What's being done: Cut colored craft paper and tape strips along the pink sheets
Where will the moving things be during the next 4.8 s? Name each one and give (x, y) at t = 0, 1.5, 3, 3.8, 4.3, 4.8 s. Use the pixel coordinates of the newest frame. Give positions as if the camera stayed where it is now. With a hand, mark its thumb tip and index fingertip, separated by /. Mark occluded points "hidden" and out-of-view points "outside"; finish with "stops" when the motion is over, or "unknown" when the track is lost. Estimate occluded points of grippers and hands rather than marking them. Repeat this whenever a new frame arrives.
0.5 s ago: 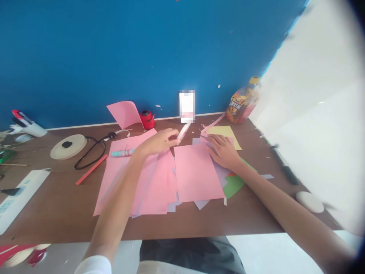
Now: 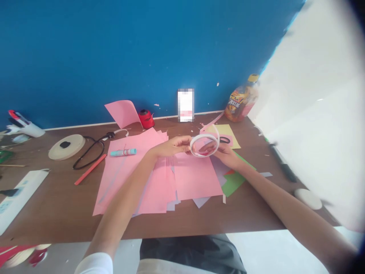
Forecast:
white tape roll: (204, 145) (209, 141) (213, 144) (212, 147) (215, 150) (214, 150)
pink paper sheet: (197, 174) (215, 170) (215, 174) stops
left hand: (194, 148)/(196, 149) (209, 170)/(203, 156) (191, 141)/(194, 141) (186, 146)/(187, 143) (185, 151)/(185, 147) (185, 149)/(185, 147)
right hand: (208, 150)/(202, 151) (214, 142)/(211, 145) (217, 143)/(215, 147) (212, 149)/(208, 147) (213, 151)/(207, 146) (215, 151)/(209, 150)

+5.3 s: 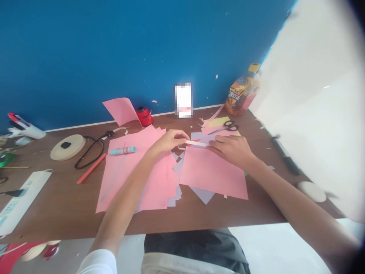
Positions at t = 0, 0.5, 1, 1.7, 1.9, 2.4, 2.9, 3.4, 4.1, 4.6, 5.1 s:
left hand: (188, 141)/(190, 142) (188, 137)/(191, 137) (189, 144)/(190, 140) (190, 148)/(190, 149) (189, 148)/(189, 150) (188, 148)/(188, 151) (186, 148)/(187, 151) (187, 148)/(186, 152) (185, 158)/(178, 153) stops
right hand: (211, 145)/(213, 146) (212, 144)/(213, 143) (220, 145)/(216, 148) (218, 148)/(217, 151) (218, 149)/(216, 154) (217, 148)/(215, 153) (216, 148)/(214, 152) (214, 147)/(212, 151) stops

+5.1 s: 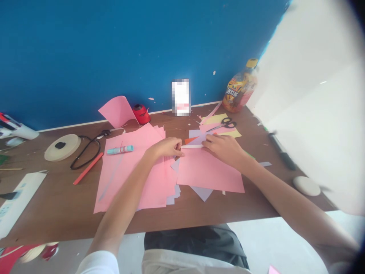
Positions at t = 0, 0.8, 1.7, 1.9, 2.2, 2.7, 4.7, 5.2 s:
white tape roll: (202, 146) (202, 144) (201, 144) (202, 144) (202, 144) (203, 143) (260, 162) hidden
left hand: (183, 155)/(177, 151) (183, 150)/(176, 149) (180, 148)/(177, 150) (180, 146)/(177, 149) (179, 144)/(176, 149) (180, 145)/(179, 150) (178, 145)/(178, 150) (177, 145)/(182, 145)
right hand: (211, 145)/(209, 148) (212, 144)/(209, 147) (211, 143)/(209, 146) (211, 144)/(209, 147) (211, 144)/(208, 147) (218, 143)/(205, 143) (242, 156)/(245, 162) unknown

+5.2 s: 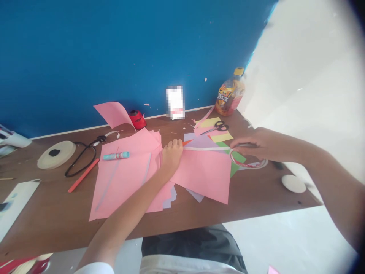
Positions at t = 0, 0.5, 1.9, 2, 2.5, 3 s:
white tape roll: hidden hidden (208, 125) (208, 125) (207, 125) (216, 127)
left hand: (173, 149)/(178, 149) (198, 158)/(194, 143) (199, 162)/(200, 148) (199, 162)/(200, 147) (199, 162)/(202, 149) (199, 164)/(194, 150)

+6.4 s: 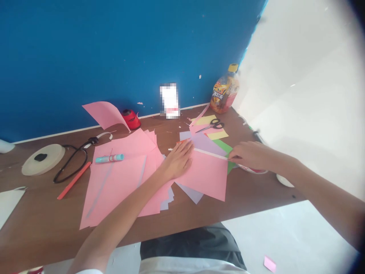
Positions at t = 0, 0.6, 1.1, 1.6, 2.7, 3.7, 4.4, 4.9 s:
white tape roll: hidden hidden hidden hidden hidden (218, 139) (217, 143) (217, 147)
pink paper sheet: (202, 173) (205, 172) (199, 164) (197, 161) (192, 159) (191, 164) (189, 166) (188, 167)
green paper sheet: (228, 154) (228, 154) (219, 148) (211, 143) (190, 118) (185, 115) (199, 121) (196, 120)
left hand: (192, 159)/(196, 146) (199, 163)/(205, 152) (203, 146)/(206, 136) (208, 135)/(203, 142) (196, 131)/(198, 134) (194, 132)/(194, 138) (192, 136)/(193, 141) (195, 137)/(196, 142)

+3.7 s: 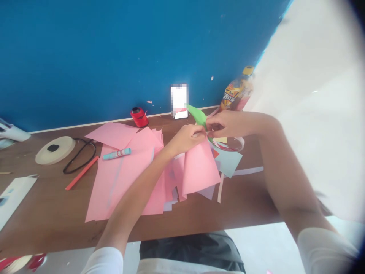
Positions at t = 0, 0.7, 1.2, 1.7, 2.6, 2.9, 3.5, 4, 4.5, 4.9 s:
white tape roll: (229, 142) (227, 147) (227, 151) (224, 149) (219, 141) (213, 132) (219, 136) hidden hidden hidden
pink paper sheet: (198, 166) (196, 168) (195, 169) (195, 167) (200, 161) (198, 157) (205, 160) (203, 153) (206, 124) (209, 121)
green paper sheet: (198, 116) (211, 122) (208, 121) (204, 121) (212, 123) stops
left hand: (204, 134)/(204, 140) (201, 137)/(202, 143) (204, 139)/(205, 144) (203, 137)/(202, 142) (202, 129)/(199, 134) (203, 126)/(204, 130) (199, 126)/(198, 126) (193, 123)/(191, 125) (188, 117)/(191, 119) (191, 112)/(196, 114)
right hand: (212, 133)/(218, 134) (212, 136)/(218, 138) (213, 140)/(214, 141) (212, 137)/(213, 140) (210, 126)/(215, 129) (207, 122)/(212, 126) (207, 134)/(208, 133) (210, 130)/(207, 130) (178, 179)/(163, 182) (162, 193)/(148, 193)

